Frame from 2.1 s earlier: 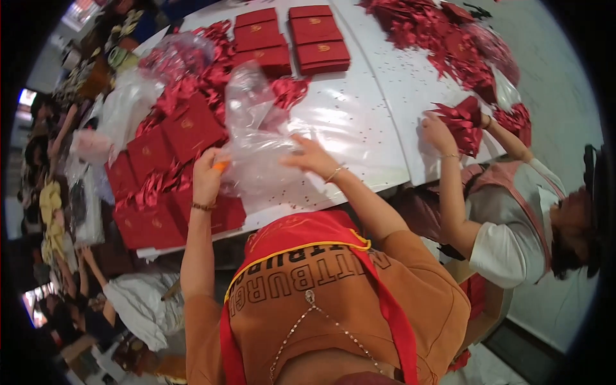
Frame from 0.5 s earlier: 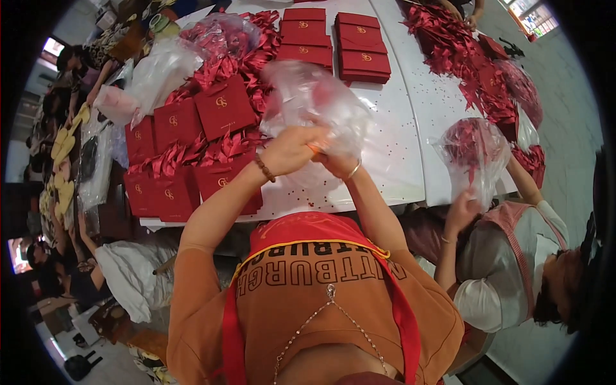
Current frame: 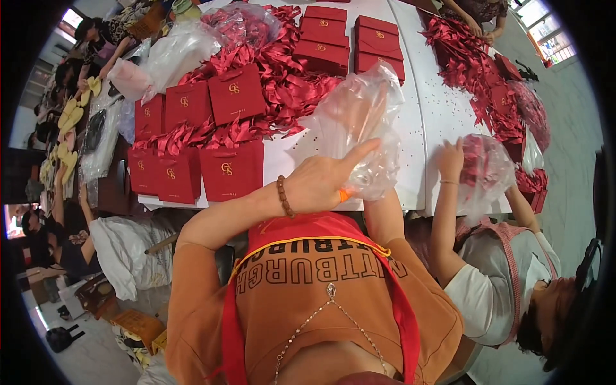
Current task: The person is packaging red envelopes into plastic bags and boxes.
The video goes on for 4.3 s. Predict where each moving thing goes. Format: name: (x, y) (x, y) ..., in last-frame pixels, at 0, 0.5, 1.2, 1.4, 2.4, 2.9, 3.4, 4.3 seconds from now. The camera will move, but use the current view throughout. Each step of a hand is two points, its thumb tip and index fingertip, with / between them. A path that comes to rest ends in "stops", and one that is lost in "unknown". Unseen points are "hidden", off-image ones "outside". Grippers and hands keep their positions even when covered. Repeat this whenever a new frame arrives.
clear plastic bag: (356, 127) (348, 135) (323, 162) (317, 165) (315, 163) (316, 156) (325, 156) (331, 154)
left hand: (351, 192)/(374, 161) (342, 129)/(345, 113) (302, 144)/(305, 124) (314, 135)/(321, 116) (326, 126)/(325, 121) (308, 161)/(320, 146) (310, 161)/(315, 156) (311, 182)/(314, 178)
right hand: (384, 149)/(383, 127) (356, 114)/(349, 113) (329, 200)/(330, 194) (328, 205)/(330, 199) (322, 212)/(313, 189) (319, 207)/(314, 194) (327, 189)/(332, 181) (313, 110)/(325, 98)

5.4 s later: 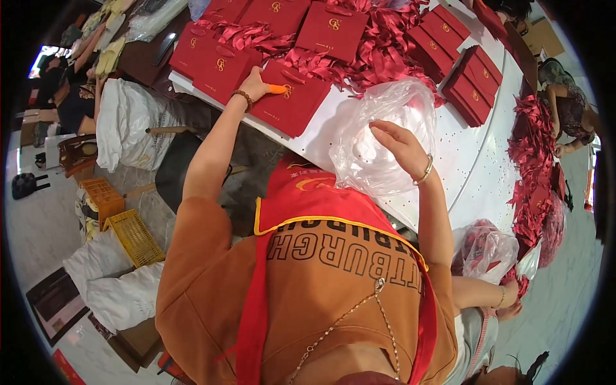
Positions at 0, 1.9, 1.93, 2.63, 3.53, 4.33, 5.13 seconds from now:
clear plastic bag: (383, 135) (383, 135) (383, 135) (383, 135) (349, 167) (343, 166) (334, 163)
stack of red paper bags with ribbon handles: (289, 97) (273, 92) (276, 91) (403, 140) (378, 141) (376, 143) (379, 147)
left hand: (281, 89)/(265, 74) (256, 109)/(244, 73) (257, 110)/(245, 73) (392, 126)/(411, 112) (372, 131)/(385, 116) (370, 140)/(385, 114) (374, 147)/(386, 112)
right hand: (377, 132)/(372, 126) (297, 119)/(326, 79) (300, 123)/(328, 81) (401, 152)/(413, 127) (402, 172)/(420, 141) (416, 166)/(416, 146) (417, 145)/(420, 135)

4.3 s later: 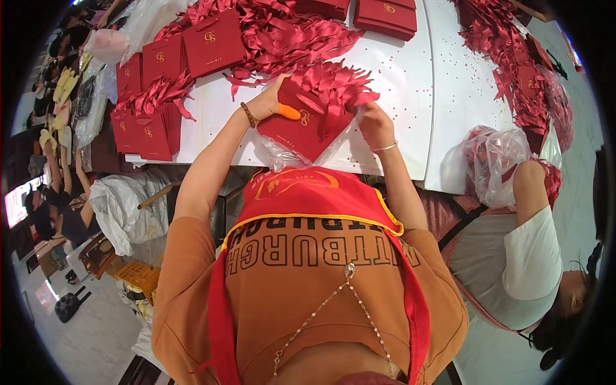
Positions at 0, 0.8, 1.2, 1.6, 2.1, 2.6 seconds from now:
clear plastic bag: (294, 154) (285, 154) (284, 154) (285, 153) (286, 151) (299, 126)
left hand: (298, 118)/(303, 83) (305, 122)/(303, 81) (305, 121)/(309, 81) (306, 121)/(317, 87) (302, 118)/(309, 89) (288, 116)/(294, 104)
right hand: (362, 114)/(353, 94) (354, 92)/(354, 81) (351, 72)/(349, 67) (346, 71)/(339, 71) (339, 70)/(335, 72) (339, 85)/(344, 79)

